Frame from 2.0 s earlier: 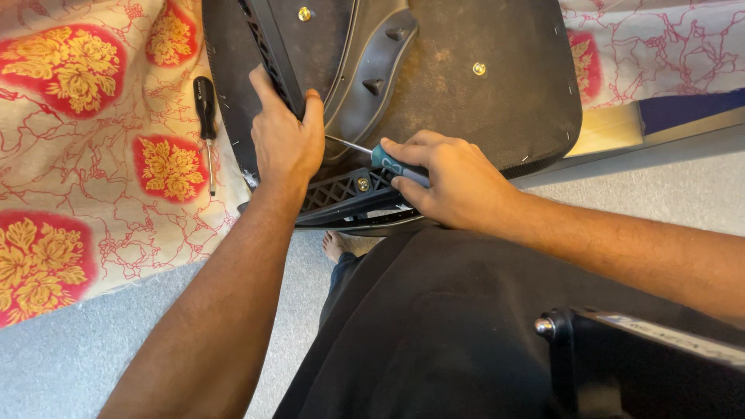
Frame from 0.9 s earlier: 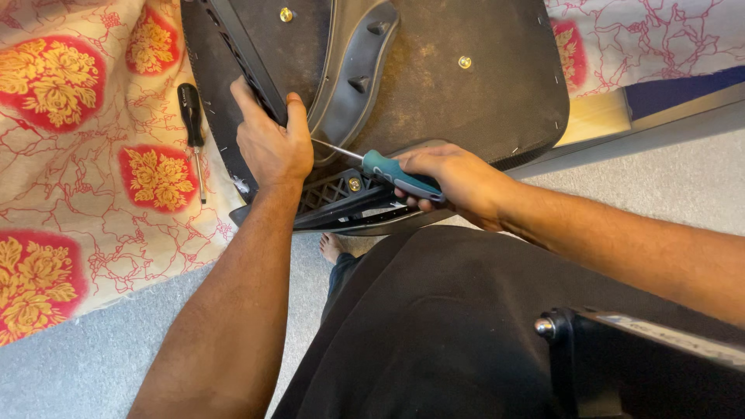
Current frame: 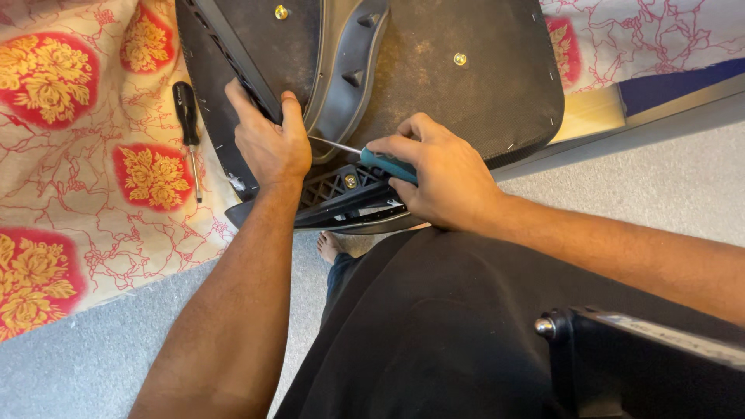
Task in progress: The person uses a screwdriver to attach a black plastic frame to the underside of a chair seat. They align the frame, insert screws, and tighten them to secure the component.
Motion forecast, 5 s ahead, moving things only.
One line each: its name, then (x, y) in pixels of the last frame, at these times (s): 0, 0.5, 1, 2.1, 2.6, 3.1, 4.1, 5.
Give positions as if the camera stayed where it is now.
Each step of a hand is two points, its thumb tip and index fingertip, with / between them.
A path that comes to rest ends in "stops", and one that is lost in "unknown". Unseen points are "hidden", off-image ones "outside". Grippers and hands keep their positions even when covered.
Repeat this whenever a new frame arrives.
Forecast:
black plastic armrest frame: (328, 77) (326, 74) (324, 73) (321, 72) (320, 72) (320, 71) stops
left hand: (286, 90)/(244, 70) (285, 89)/(241, 68) (284, 91)/(241, 71) (283, 93)/(238, 77) (284, 91)/(236, 74) (282, 93)/(234, 76) stops
right hand: (393, 187)/(376, 146) (394, 157)/(377, 136) (386, 167)/(376, 138) (407, 166)/(383, 169) (410, 156)/(386, 173) (402, 177)/(397, 137) (395, 189)/(381, 139) (401, 180)/(397, 145)

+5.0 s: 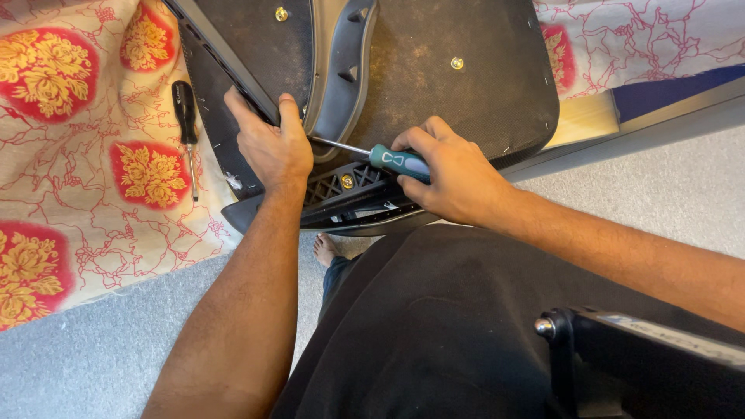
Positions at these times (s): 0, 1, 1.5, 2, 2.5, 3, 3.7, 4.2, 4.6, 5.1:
teal-handled screwdriver: (387, 158) (424, 142) (410, 145) (410, 146) (409, 145) (358, 156) (329, 185) (405, 135) (466, 93) (489, 94)
black plastic armrest frame: (321, 74) (361, 73) (372, 76) (414, 89) (422, 87) (402, 100) (402, 100) (402, 100) (402, 97) (381, 127)
small screw: hidden (322, 70) (293, 62) (293, 57) (316, 60) (256, 96) hidden hidden hidden hidden
left hand: (285, 98)/(237, 82) (303, 107)/(296, 104) (279, 142)/(276, 130) (270, 126)/(280, 112) (266, 81)/(254, 72) (248, 88)/(270, 94) (165, 169)/(154, 182) (156, 125)/(157, 135) (396, 152)/(371, 129) (350, 176)/(339, 154)
right hand: (403, 186)/(399, 152) (436, 178)/(440, 142) (429, 184)/(429, 147) (425, 183)/(426, 147) (421, 182)/(423, 152) (377, 189)/(374, 158) (352, 215)/(345, 187) (425, 168)/(416, 143) (501, 104)/(518, 72) (531, 94)/(550, 70)

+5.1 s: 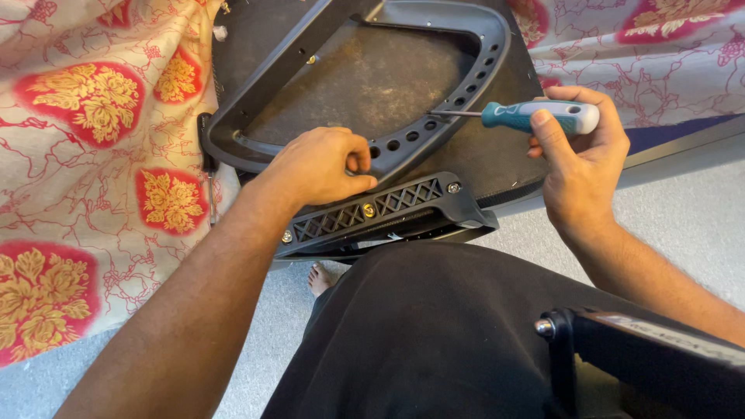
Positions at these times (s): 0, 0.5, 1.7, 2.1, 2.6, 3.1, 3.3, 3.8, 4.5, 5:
teal-handled screwdriver: (501, 114) (507, 107) (501, 94) (448, 75) (440, 77) (426, 83) (421, 84) (409, 98) (418, 89) (418, 94)
black plastic armrest frame: (403, 140) (405, 139) (298, 132) (287, 133) stops
left hand: (369, 185)/(359, 165) (409, 176)/(413, 125) (407, 190)/(410, 150) (434, 178)/(408, 152) (437, 191)/(408, 154) (439, 196)/(411, 158) stops
right hand: (537, 114)/(553, 95) (547, 110)/(564, 93) (537, 67)/(580, 28) (448, 25)/outside (427, 41)/outside (411, 52)/outside (418, 56)/outside (406, 71)/(407, 20) (427, 36)/outside (413, 44)/outside

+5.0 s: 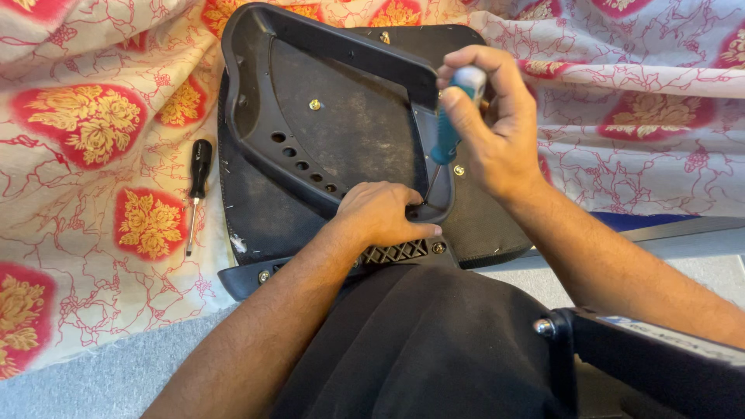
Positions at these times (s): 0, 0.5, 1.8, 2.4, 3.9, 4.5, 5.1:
right hand: (448, 100)/(457, 64) (448, 90)/(468, 51) (447, 88)/(458, 48) (458, 79)/(458, 48) (450, 83)/(465, 42) (465, 94)/(474, 53) (454, 94)/(467, 50)

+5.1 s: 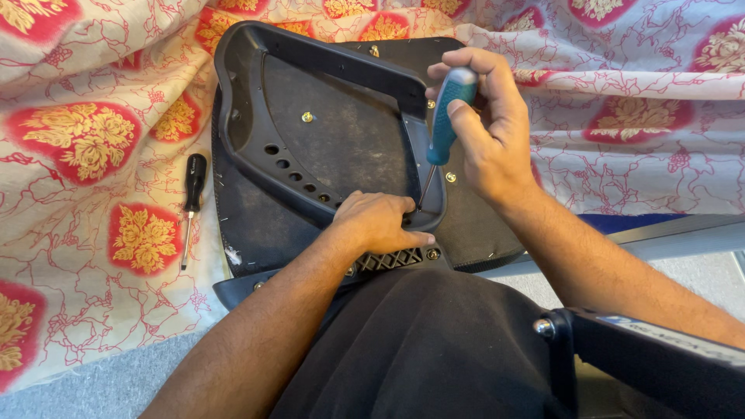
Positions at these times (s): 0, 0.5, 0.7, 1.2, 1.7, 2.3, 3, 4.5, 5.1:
teal-handled screwdriver: (441, 140) (439, 137) (443, 137) (492, 145) (451, 181) (450, 182) (450, 183) (455, 186) (438, 198)
black plastic armrest frame: (296, 177) (296, 177) (296, 177) (296, 177) (296, 177) (296, 177) (296, 177) (297, 185) (287, 165)
left hand: (434, 245)/(408, 209) (434, 245)/(409, 210) (437, 243)/(407, 215) (418, 212)/(416, 208) (420, 207)/(412, 202) (422, 205)/(411, 201) (352, 153)/(346, 154) (312, 196)/(238, 172) (292, 175)/(231, 130)
right hand: (441, 103)/(452, 61) (439, 104)/(457, 57) (454, 95)/(470, 52) (486, 83)/(493, 47) (422, 190)/(435, 154) (419, 194)/(433, 157) (417, 193)/(434, 156) (423, 194)/(436, 174) (403, 213)/(430, 181)

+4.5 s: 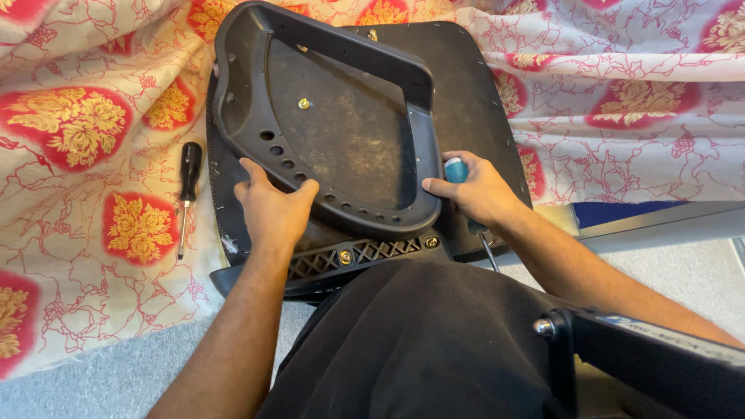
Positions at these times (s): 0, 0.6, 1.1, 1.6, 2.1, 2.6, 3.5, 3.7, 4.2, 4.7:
teal-handled screwdriver: (459, 177) (441, 189) (442, 198) (458, 168) (486, 200) (472, 208) (462, 104) (427, 138) (423, 149) (424, 148)
black plastic armrest frame: (298, 175) (287, 154) (273, 136) (260, 129) (295, 117) (300, 107) (284, 117) stops
left hand: (312, 186)/(237, 161) (292, 164)/(228, 117) (271, 149)/(249, 104) (278, 160)/(241, 133) (304, 139)/(285, 96) (303, 125)/(290, 73) (366, 229)/(358, 200) (391, 228)/(381, 192) stops
right hand: (426, 185)/(440, 164) (406, 204)/(433, 171) (411, 206)/(424, 191) (412, 128)/(428, 125) (440, 170)/(460, 170) (423, 180)/(444, 180) (511, 63)/(503, 44) (434, 107)/(442, 77) (424, 129)/(431, 98) (425, 131)/(437, 99)

